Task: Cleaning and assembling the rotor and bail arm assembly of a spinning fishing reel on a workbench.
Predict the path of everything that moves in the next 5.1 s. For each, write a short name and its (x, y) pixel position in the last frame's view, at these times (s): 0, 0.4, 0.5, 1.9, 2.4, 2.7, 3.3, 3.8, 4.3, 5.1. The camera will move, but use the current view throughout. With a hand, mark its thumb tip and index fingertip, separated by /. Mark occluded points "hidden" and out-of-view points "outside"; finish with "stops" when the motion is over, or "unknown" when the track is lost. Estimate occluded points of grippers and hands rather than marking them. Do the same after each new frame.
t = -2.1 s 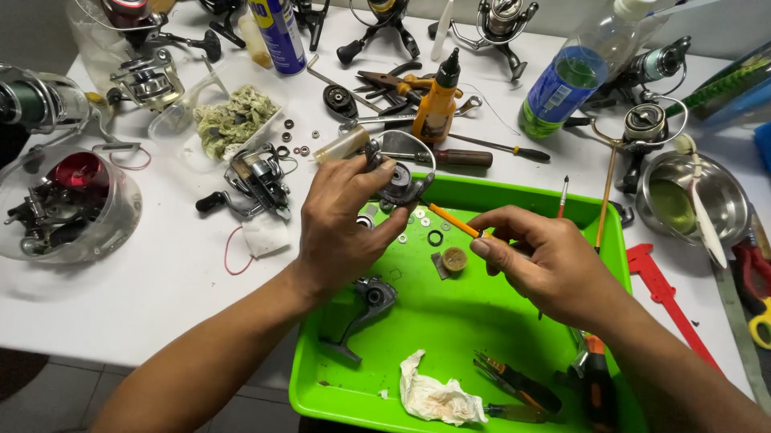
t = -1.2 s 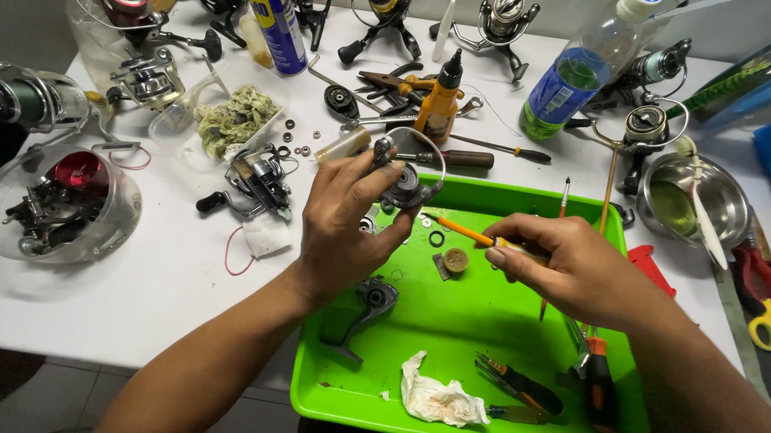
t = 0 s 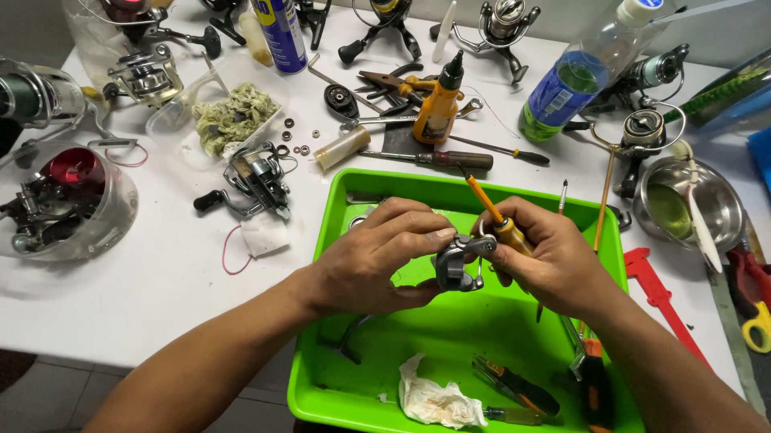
gray reel rotor with silver bail wire: (457, 262) (457, 264) (458, 263) (406, 184) stops
screwdriver with orange shaft and yellow handle: (501, 223) (512, 219) (519, 218) (515, 239) (487, 247) (486, 250) stops
left hand: (447, 278)/(448, 236) (442, 287)/(451, 231) (444, 300)/(459, 238) (418, 212)/(406, 173) (414, 209)/(400, 174) stops
right hand: (488, 248)/(482, 234) (491, 244)/(489, 233) (491, 241)/(492, 235) (514, 271)/(509, 231) (486, 269)/(482, 241) (482, 271)/(477, 241) (482, 271)/(477, 241) (477, 272)/(473, 241) (474, 269)/(471, 237) (472, 267)/(469, 243)

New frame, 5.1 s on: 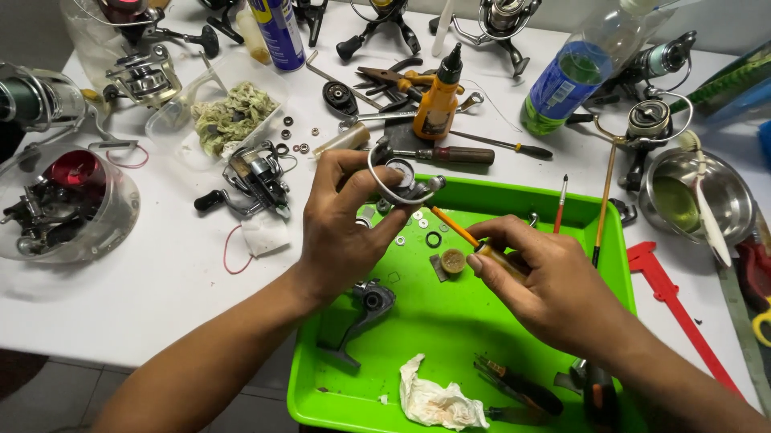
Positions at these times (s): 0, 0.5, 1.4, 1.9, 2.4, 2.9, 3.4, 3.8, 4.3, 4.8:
gray reel rotor with silver bail wire: (401, 179) (435, 209) (451, 246) (455, 238) (463, 229) (457, 238) (445, 241) (445, 241) (444, 237) (444, 243)
screwdriver with orange shaft and yellow handle: (481, 247) (468, 315) (473, 329) stops
left hand: (411, 201)/(398, 175) (429, 235)/(431, 197) (451, 276)/(448, 236) (444, 255)/(432, 202) (451, 271)/(437, 212) (454, 287)/(451, 227) (449, 273)/(454, 227) (448, 271)/(448, 229) (443, 257)/(445, 226) (444, 268)/(449, 239)
right hand: (473, 263)/(469, 239) (473, 329)/(471, 317) (466, 274)/(472, 243) (472, 259)/(477, 230) (471, 252)/(484, 227) (457, 269)/(478, 238) (468, 259)/(466, 216) (480, 249)/(474, 201) (481, 250)/(494, 193) (501, 227)/(476, 214)

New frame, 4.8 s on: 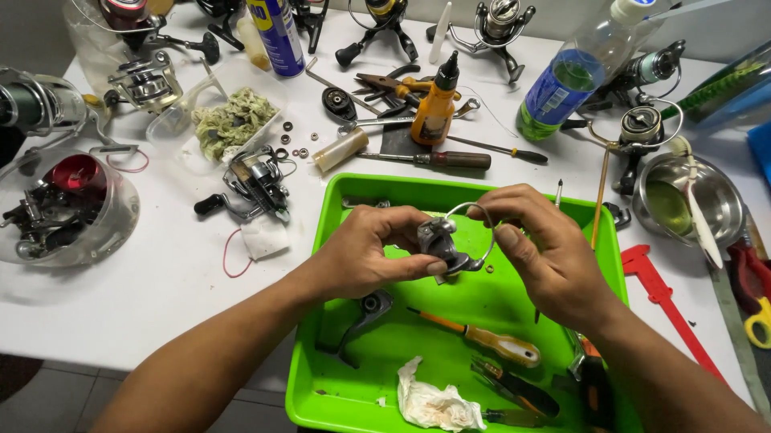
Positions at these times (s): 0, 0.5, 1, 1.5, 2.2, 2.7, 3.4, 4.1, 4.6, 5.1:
gray reel rotor with silver bail wire: (442, 247) (446, 254) (451, 263) (448, 263) (446, 259) (445, 258) (450, 255) (446, 245) (448, 238) (448, 238)
left hand: (442, 271)/(447, 242) (439, 283)/(450, 245) (430, 286)/(462, 240) (430, 282)/(447, 244) (430, 277)/(435, 248) (436, 279)/(436, 251) (440, 272)/(438, 249) (428, 259)/(451, 239) (447, 276)/(429, 243) (447, 276)/(428, 245)
right hand: (498, 230)/(474, 218) (498, 227)/(493, 188) (504, 269)/(489, 203) (487, 248)/(474, 215) (476, 248)/(462, 225) (458, 279)/(451, 220) (460, 278)/(451, 212) (469, 274)/(466, 197) (461, 265)/(464, 239) (478, 252)/(469, 245)

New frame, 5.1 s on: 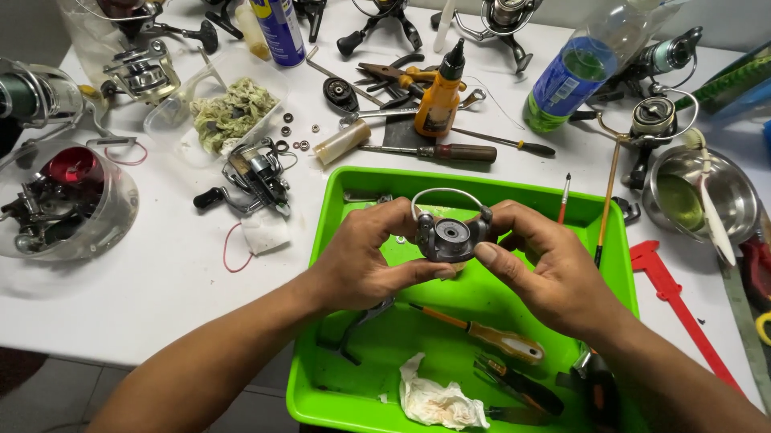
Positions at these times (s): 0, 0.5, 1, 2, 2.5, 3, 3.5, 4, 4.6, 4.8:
gray reel rotor with silver bail wire: (451, 235) (449, 235) (451, 238) (442, 223) (439, 221) (451, 240) (449, 235) (452, 252) stops
left hand: (449, 274)/(430, 242) (446, 271)/(427, 241) (449, 275)/(423, 246) (439, 252)/(432, 228) (430, 248)/(432, 222) (449, 274)/(425, 249) (442, 275)/(442, 228) (441, 286)/(452, 236) stops
right hand: (481, 249)/(472, 241) (486, 250)/(473, 240) (482, 253)/(473, 247) (505, 248)/(486, 239) (501, 324)/(504, 327) (485, 274)/(475, 252) (518, 253)/(523, 240) (476, 290)/(502, 225) (473, 280)/(475, 235) (474, 281)/(479, 238)

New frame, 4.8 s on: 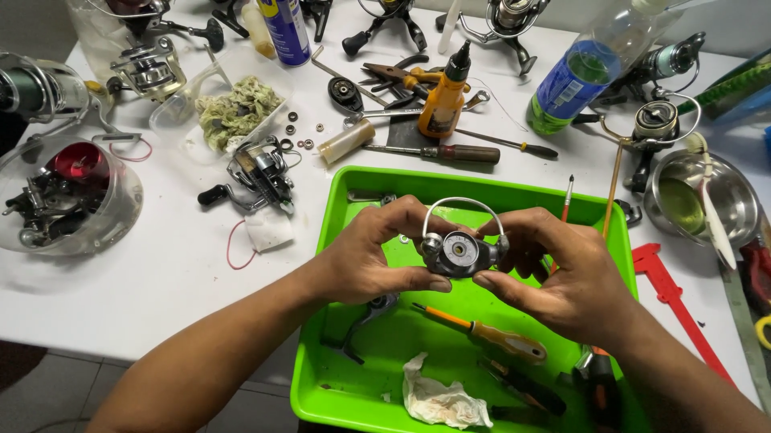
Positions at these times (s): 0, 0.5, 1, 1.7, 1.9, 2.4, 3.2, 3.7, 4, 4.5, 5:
gray reel rotor with silver bail wire: (460, 249) (458, 251) (457, 248) (458, 236) (441, 200) (429, 186) (445, 214) (447, 243) (458, 257) (472, 266) (464, 247)
crumpled stained white tissue: (442, 399) (442, 399) (442, 399) (442, 399) (442, 399) (435, 393) (521, 229) (514, 258) (504, 263) (507, 273) (504, 252)
left hand: (447, 291)/(455, 234) (446, 287)/(455, 229) (441, 270)/(450, 231) (446, 272)/(449, 224) (433, 230)/(416, 201) (419, 207)/(421, 178) (443, 249)/(432, 204) (451, 279)/(431, 227) (446, 277)/(444, 249) (455, 280)/(463, 271) (453, 273)/(457, 219)
right hand: (479, 280)/(484, 238) (476, 284)/(487, 231) (483, 270)/(490, 226) (480, 271)/(478, 227) (487, 286)/(500, 273) (456, 400)/(464, 396) (564, 242)/(506, 227) (506, 283)/(510, 254) (482, 281)/(483, 259) (466, 289)/(473, 260) (481, 267)/(489, 244)

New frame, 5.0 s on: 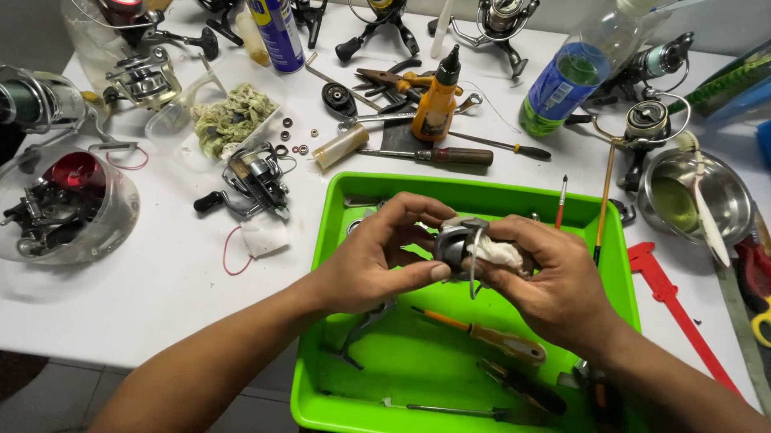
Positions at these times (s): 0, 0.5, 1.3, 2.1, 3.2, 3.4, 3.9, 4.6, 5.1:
gray reel rotor with silver bail wire: (457, 248) (450, 243) (451, 265) (457, 257) (439, 236) (441, 244) (445, 264) (452, 268) (453, 267)
crumpled stained white tissue: (495, 251) (513, 230) (477, 265) (473, 263) (518, 234) (488, 244) (461, 272) (487, 282) (484, 282)
left hand: (445, 273)/(448, 220) (432, 262)/(447, 215) (431, 280)/(451, 237) (439, 277)/(456, 230) (413, 246)/(448, 203) (415, 251)/(448, 210) (427, 262)/(456, 227) (437, 274)/(463, 238) (438, 273)/(461, 238)
right hand: (474, 267)/(481, 244) (502, 243)/(504, 227) (495, 285)/(481, 256) (485, 276)/(470, 250) (532, 247)/(524, 228) (515, 259)/(492, 239) (490, 287)/(460, 278) (478, 309)/(472, 272) (480, 275)/(468, 260)

